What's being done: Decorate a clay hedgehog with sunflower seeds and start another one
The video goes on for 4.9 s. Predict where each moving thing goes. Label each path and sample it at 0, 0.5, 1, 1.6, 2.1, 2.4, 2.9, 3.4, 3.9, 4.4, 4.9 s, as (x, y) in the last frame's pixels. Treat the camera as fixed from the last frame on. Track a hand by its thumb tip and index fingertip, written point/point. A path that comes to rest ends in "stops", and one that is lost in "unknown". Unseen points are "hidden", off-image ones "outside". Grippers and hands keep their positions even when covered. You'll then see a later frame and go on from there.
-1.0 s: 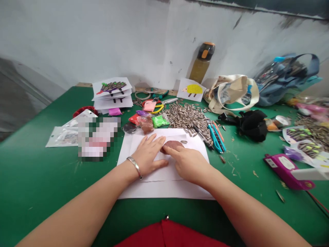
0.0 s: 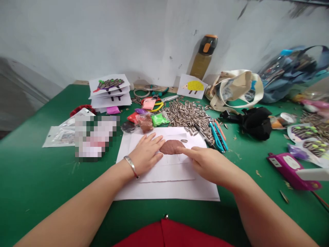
striped sunflower seed: (184, 141) (184, 141) (184, 141) (184, 141) (191, 139) stops
left hand: (161, 153)/(165, 141) (162, 155)/(167, 143) (163, 157)/(167, 143) (165, 159)/(167, 142) (165, 160)/(168, 142) (165, 160)/(167, 143) (165, 160)/(167, 142) (166, 160)/(166, 142) stops
right hand: (195, 159)/(177, 149) (189, 160)/(175, 151) (195, 146)/(185, 139) (188, 140)/(186, 142) (195, 140)/(189, 136) (189, 151)/(183, 149) (191, 153)/(184, 150) (191, 155)/(182, 150) (187, 159)/(173, 150) (188, 159)/(171, 146) (188, 160)/(171, 148)

